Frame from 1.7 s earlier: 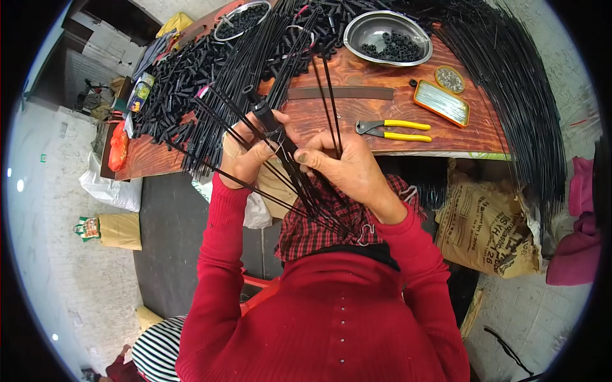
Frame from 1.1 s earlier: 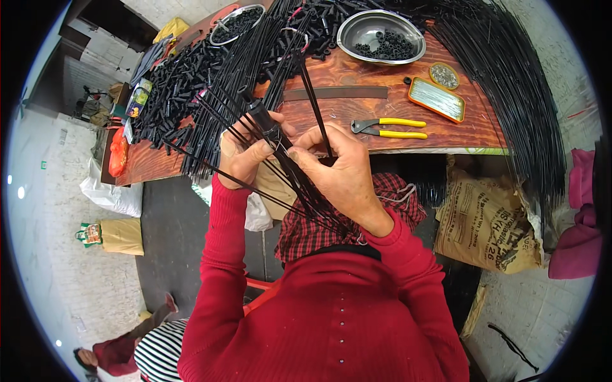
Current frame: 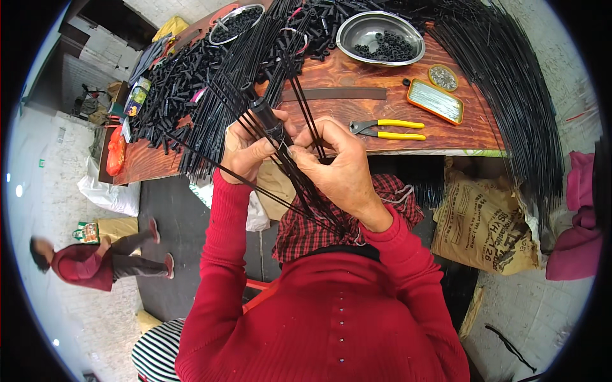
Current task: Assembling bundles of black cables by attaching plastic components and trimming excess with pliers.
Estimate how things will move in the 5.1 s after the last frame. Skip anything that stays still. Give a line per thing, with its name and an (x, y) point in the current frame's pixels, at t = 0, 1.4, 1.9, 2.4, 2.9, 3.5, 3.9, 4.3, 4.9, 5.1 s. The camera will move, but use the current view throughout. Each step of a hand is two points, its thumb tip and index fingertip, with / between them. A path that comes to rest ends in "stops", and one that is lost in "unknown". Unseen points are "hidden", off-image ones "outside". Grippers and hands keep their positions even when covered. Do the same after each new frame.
left hand: (273, 144)/(282, 114) (277, 145)/(277, 113) (275, 143)/(273, 113) (271, 156)/(271, 120) (274, 152)/(269, 122) (273, 146)/(270, 116) (271, 145)/(269, 116) (262, 150)/(263, 121) (246, 141)/(248, 112) (246, 141)/(247, 112)
right hand: (296, 151)/(305, 146) (297, 148)/(301, 139) (296, 150)/(300, 142) (294, 155)/(297, 148) (285, 156)/(295, 145) (289, 146)/(303, 142) (289, 153)/(298, 142) (300, 164)/(306, 155) (314, 163)/(310, 161) (310, 167)/(307, 162)

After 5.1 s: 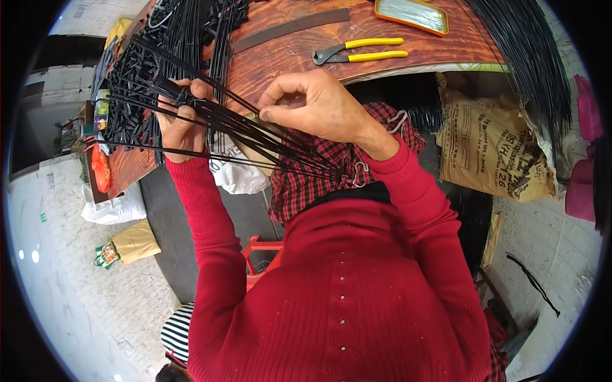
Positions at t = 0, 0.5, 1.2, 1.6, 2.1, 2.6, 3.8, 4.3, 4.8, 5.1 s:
bundle of black ribs with plastic hub: (226, 119) (226, 119) (215, 126) (216, 130) (217, 127) (212, 130) (218, 123) (222, 123) stops
left hand: (187, 112)/(183, 80) (184, 113)/(180, 82) (189, 129)/(185, 96) (192, 132)/(191, 95) (197, 136)/(190, 99) (194, 133)/(190, 103) (203, 123)/(195, 92) (208, 118)/(197, 90) (207, 116)/(200, 87) (205, 114)/(194, 90)
right hand: (268, 115)/(264, 110) (274, 113)/(271, 116) (258, 135)/(265, 138) (264, 123)/(273, 126) (262, 134)/(277, 136) (250, 137)/(266, 145) (237, 119)/(249, 113) (242, 124)/(257, 119) (251, 131)/(262, 122) (250, 125)/(261, 122)

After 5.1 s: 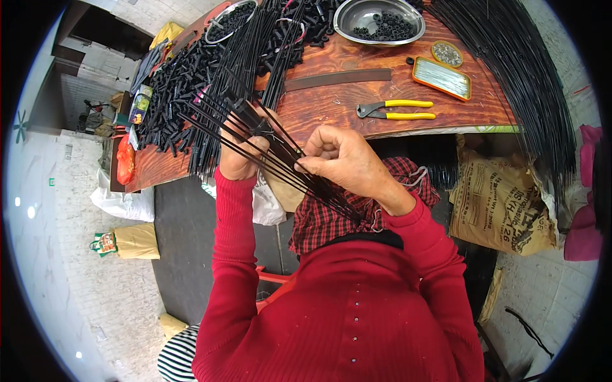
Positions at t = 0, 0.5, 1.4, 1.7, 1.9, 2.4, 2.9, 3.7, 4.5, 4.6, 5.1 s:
left hand: (267, 141)/(258, 117) (268, 141)/(264, 117) (260, 142)/(263, 116) (258, 147)/(262, 118) (259, 147)/(262, 119) (269, 151)/(261, 125) (273, 151)/(258, 124) (275, 159)/(269, 123) (263, 128)/(259, 100) (261, 128)/(259, 101) (248, 124)/(248, 100)
right hand: (302, 160)/(311, 160) (298, 161)/(306, 161) (298, 164)/(310, 161) (299, 167)/(312, 162) (300, 166)/(314, 161) (302, 164)/(318, 163) (300, 162)/(315, 160) (290, 156)/(302, 168) (313, 169)/(320, 168) (314, 168)/(319, 166) (327, 152)/(335, 140)

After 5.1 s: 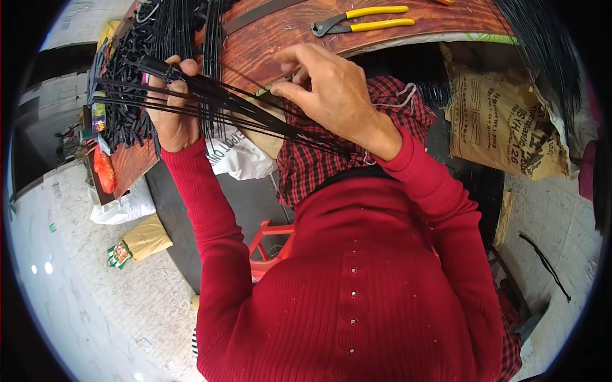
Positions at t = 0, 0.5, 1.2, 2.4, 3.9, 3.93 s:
bundle of black ribs with plastic hub: (222, 98) (216, 98) (208, 99) (211, 100) (218, 98) (218, 97)
left hand: (179, 85)/(173, 59) (182, 90)/(175, 62) (181, 94)/(176, 64) (198, 94)/(189, 64) (218, 96)/(196, 60) (218, 94)/(197, 60)
right hand: (281, 84)/(288, 68) (284, 121)/(294, 115) (291, 115)/(285, 108) (231, 86)/(246, 99) (242, 96)/(275, 93) (242, 96)/(274, 92)

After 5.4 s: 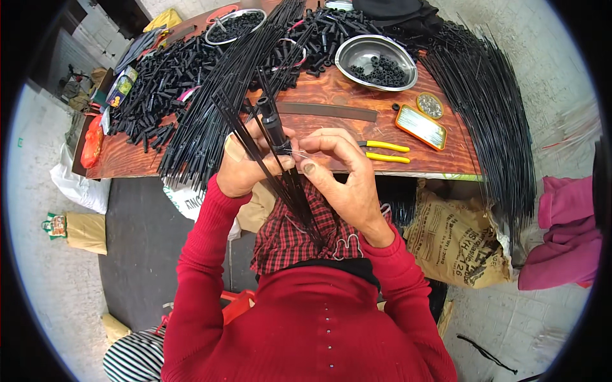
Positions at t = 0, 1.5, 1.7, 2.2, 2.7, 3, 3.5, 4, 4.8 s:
right hand: (308, 167)/(310, 147) (304, 140)/(296, 146) (307, 153)/(302, 146) (299, 164)/(304, 157) (304, 162)/(307, 157) (307, 160)/(314, 162) (313, 150)/(306, 139) (321, 160)/(310, 148) (381, 151)/(388, 160)

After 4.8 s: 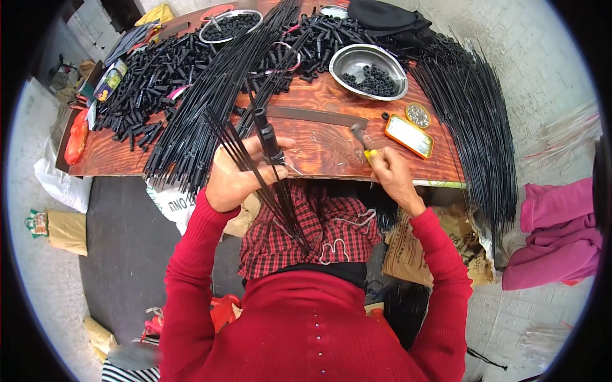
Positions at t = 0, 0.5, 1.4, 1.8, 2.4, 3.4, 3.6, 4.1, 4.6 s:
bundle of black ribs with plastic hub: (275, 174) (274, 176) (278, 175) (280, 177) (276, 180) (282, 180) (285, 176) (283, 176) (287, 179)
yellow-handled pliers: (368, 151) (341, 178) (340, 160) (339, 166) (327, 192) (335, 198) (336, 193) (337, 192) (343, 194)
left hand: (282, 172)/(286, 143) (279, 173)/(284, 143) (287, 172)/(290, 145) (287, 175)/(291, 148) (279, 179)/(285, 153) (283, 181)/(294, 152) (285, 172)/(294, 147) stops
right hand: (370, 157)/(376, 165) (350, 192)/(347, 182) (364, 173)/(355, 152) (349, 178)/(367, 165) (317, 195)/(333, 214) (329, 230)/(340, 207) (326, 228)/(343, 203) (339, 218)/(344, 172) (353, 215)/(347, 181)

